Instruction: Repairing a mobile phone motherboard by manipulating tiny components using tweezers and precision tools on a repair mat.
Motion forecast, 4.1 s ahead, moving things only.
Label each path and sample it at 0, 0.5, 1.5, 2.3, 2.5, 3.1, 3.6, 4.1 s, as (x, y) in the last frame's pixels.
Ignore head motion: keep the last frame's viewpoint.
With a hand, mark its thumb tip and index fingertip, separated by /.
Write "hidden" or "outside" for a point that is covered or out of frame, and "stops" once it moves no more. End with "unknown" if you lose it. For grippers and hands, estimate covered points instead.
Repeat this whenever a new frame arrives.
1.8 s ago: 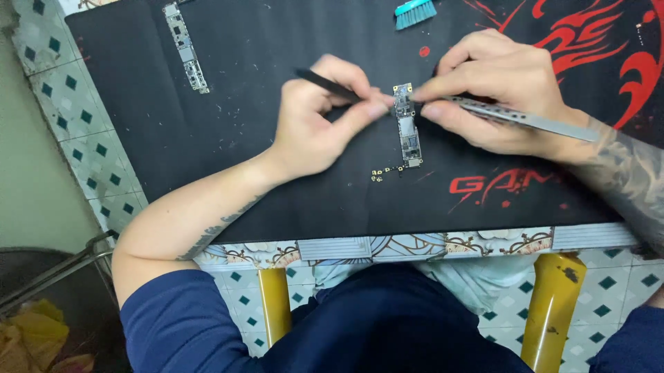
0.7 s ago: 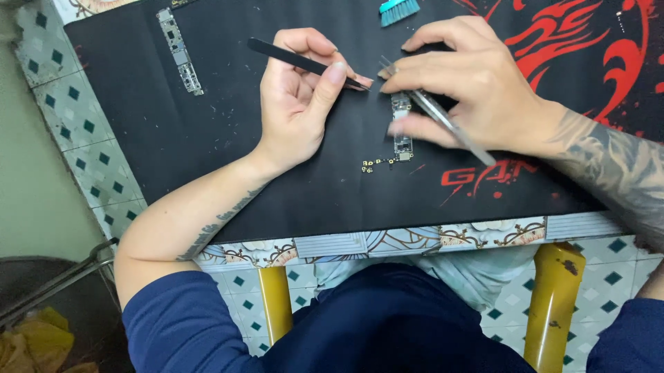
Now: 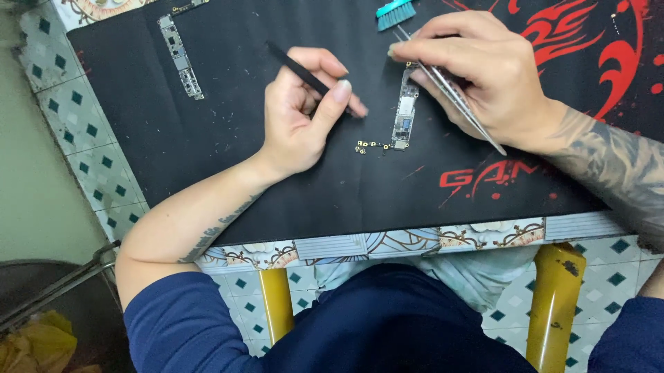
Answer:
phone motherboard: (406, 107) (404, 108) (386, 102) (414, 105) (413, 105) (408, 111) (412, 121) (413, 123)
black tweezers: (306, 77) (312, 100) (319, 120) (332, 154) (337, 153) (332, 152) (340, 160) (344, 157)
silver tweezers with perforated handle: (451, 93) (505, 89) (456, 122) (497, 83) (523, 83) (526, 101) (521, 106) (515, 109)
left hand: (344, 86)/(339, 74) (344, 91)/(360, 91) (360, 99)/(366, 102) (385, 131)/(402, 126) (389, 133)/(405, 125) (385, 138)/(400, 137) (386, 141)/(398, 142) (381, 134)/(399, 141)
right hand: (409, 66)/(398, 51) (419, 80)/(422, 70) (411, 107)/(401, 115) (444, 84)/(431, 73) (443, 104)/(454, 99) (441, 145)/(463, 146) (438, 137)/(464, 133) (434, 132)/(459, 133)

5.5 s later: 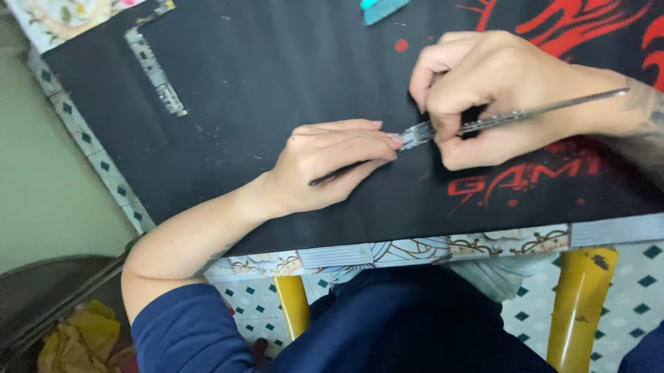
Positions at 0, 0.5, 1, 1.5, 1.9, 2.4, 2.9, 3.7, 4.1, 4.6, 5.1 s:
silver tweezers with perforated handle: (529, 112) (526, 114) (465, 215) (505, 184) (488, 196) (472, 217) (520, 171) (502, 181) (479, 215) (480, 204) (484, 205)
right hand: (438, 146)/(464, 143) (434, 141)/(464, 143) (407, 151)/(438, 162) (413, 138)/(463, 146) (411, 140)/(457, 154) (406, 149)/(450, 164) (410, 145)/(464, 147) (416, 134)/(463, 150) (404, 153)/(454, 161) (403, 147)/(455, 158) (407, 149)/(455, 159)

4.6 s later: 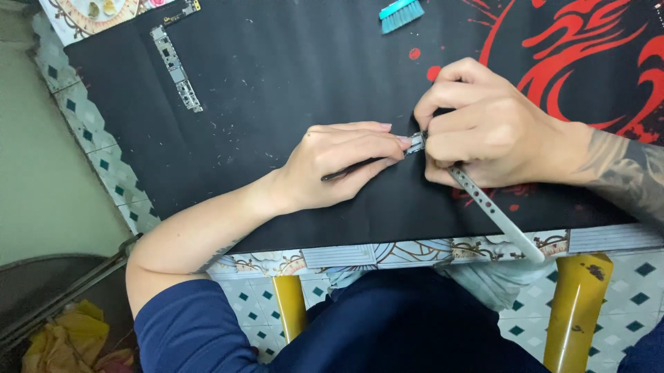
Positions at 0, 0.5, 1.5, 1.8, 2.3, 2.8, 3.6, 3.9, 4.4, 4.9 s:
phone motherboard: (415, 143) (415, 144) (414, 146) (414, 145) (429, 156) (429, 157) (401, 175) (400, 171) (400, 166) (400, 159)
black tweezers: (349, 170) (349, 169) (350, 169) (349, 170) (352, 210) (347, 202) (327, 155) (325, 150) (335, 143) (332, 172)
silver tweezers with perforated handle: (485, 203) (488, 204) (490, 204) (500, 186) (473, 131) (470, 150) (466, 181) (475, 152) (522, 138) (514, 153)
left hand: (394, 159)/(400, 154) (394, 159)/(401, 154) (393, 159)/(401, 155) (393, 160)/(400, 155) (396, 196)/(409, 200) (385, 191)/(397, 196) (372, 141)/(375, 142) (369, 134)/(372, 141) (382, 152)/(376, 142) (385, 166)/(388, 172)
right hand: (413, 148)/(462, 159) (416, 150)/(462, 160) (415, 151)/(459, 160) (418, 134)/(454, 149) (418, 96)/(417, 100) (386, 351)/(372, 316) (412, 166)/(411, 153) (415, 147)/(409, 130) (459, 108)/(444, 90) (428, 149)/(441, 144)

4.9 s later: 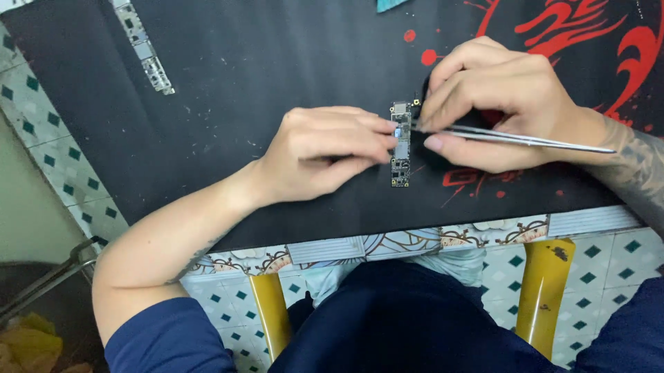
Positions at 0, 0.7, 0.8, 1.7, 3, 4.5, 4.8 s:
phone motherboard: (400, 145) (401, 134) (402, 134) (402, 141) (398, 129) stops
black tweezers: (327, 160) (332, 163) (333, 162) (339, 163) (328, 156) (325, 162) (319, 174)
silver tweezers with perforated handle: (514, 139) (514, 144) (513, 144) (496, 192) (480, 127) (504, 115) (469, 148)
right hand: (426, 136)/(440, 131) (430, 157)/(437, 153) (431, 155)/(438, 151) (423, 179)/(438, 171) (427, 108)/(428, 104) (428, 116)/(436, 112) (415, 138)/(424, 132)

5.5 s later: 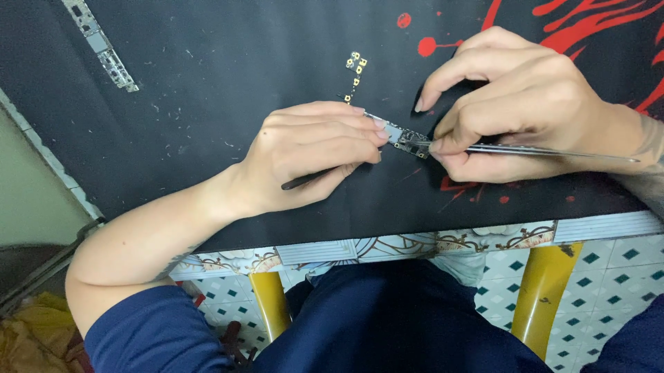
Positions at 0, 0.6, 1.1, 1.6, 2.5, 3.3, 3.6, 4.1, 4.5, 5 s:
phone motherboard: (392, 133) (395, 134) (394, 136) (388, 146) stops
silver tweezers with perforated handle: (522, 150) (526, 140) (531, 135) (537, 151) (527, 151) (528, 152) (525, 152) (527, 154) (526, 154) (529, 150)
left hand: (365, 151)/(379, 157) (372, 151)/(381, 156) (372, 152)/(381, 157) (364, 153)/(372, 162) (371, 164)/(383, 164) stops
right hand: (433, 152)/(455, 156) (433, 153)/(454, 151) (433, 147)/(456, 147) (434, 158)/(462, 163) (436, 163)/(458, 162) (437, 168)/(462, 164) stops

